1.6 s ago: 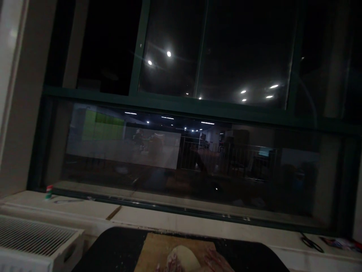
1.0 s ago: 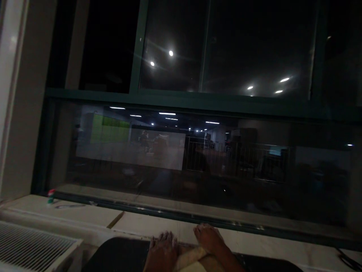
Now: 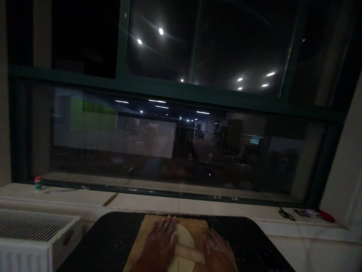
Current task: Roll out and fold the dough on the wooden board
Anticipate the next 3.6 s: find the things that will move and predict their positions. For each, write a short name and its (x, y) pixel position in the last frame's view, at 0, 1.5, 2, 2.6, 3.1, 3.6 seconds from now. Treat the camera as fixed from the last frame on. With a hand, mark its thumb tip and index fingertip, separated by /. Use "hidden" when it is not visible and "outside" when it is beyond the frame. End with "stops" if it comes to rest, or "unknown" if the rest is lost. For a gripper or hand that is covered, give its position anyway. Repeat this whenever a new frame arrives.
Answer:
wooden rolling pin: (188, 254) (185, 238) (184, 235) (183, 232) (183, 231) (184, 229)
pale dough: (183, 248) (183, 241) (183, 237) (182, 232) (182, 233) (183, 235)
left hand: (172, 237)/(178, 224) (170, 230)/(173, 218) unknown
right hand: (206, 242)/(201, 234) (199, 222)/(194, 216) unknown

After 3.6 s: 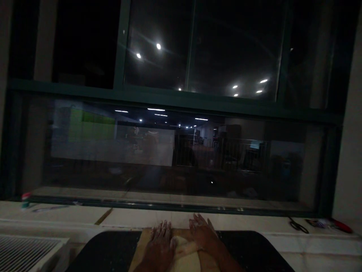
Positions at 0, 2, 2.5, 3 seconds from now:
wooden rolling pin: (186, 249) hidden (190, 252) (192, 261)
pale dough: (185, 256) hidden (188, 258) (189, 262)

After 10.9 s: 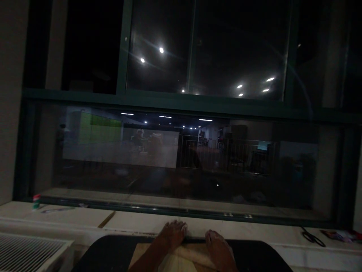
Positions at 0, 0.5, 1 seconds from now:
wooden rolling pin: (191, 255) (189, 263) outside

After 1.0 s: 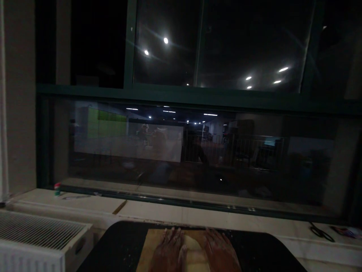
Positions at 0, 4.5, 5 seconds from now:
wooden rolling pin: (194, 257) outside outside
left hand: (181, 247)/(184, 235) (172, 261)/(179, 243) (170, 261)/(178, 243)

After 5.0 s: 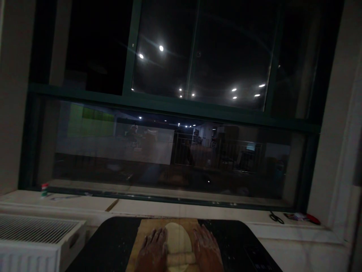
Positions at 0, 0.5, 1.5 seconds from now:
wooden rolling pin: (180, 259) (180, 255) (180, 249)

